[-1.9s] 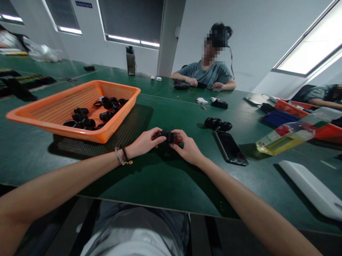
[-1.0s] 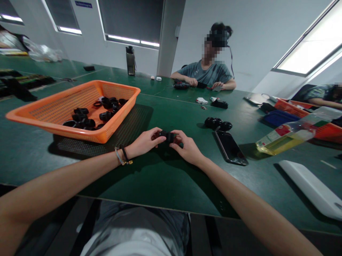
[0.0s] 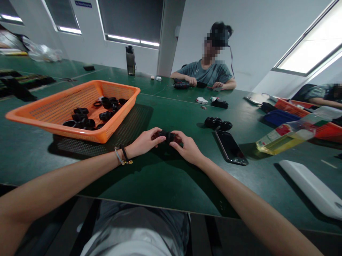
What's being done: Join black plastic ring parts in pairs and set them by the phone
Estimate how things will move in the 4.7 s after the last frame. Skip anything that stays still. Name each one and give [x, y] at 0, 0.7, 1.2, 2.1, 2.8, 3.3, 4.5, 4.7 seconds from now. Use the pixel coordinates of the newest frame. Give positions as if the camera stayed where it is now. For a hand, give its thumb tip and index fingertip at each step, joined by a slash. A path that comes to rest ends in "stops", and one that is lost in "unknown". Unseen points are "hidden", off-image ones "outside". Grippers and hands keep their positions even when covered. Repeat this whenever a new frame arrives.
left hand: [165, 138]/[163, 137] [166, 139]/[164, 138] [166, 139]/[164, 138] [166, 139]/[164, 137] [166, 138]/[164, 137] [165, 139]/[163, 135] [163, 146]/[163, 136] [163, 147]/[163, 136]

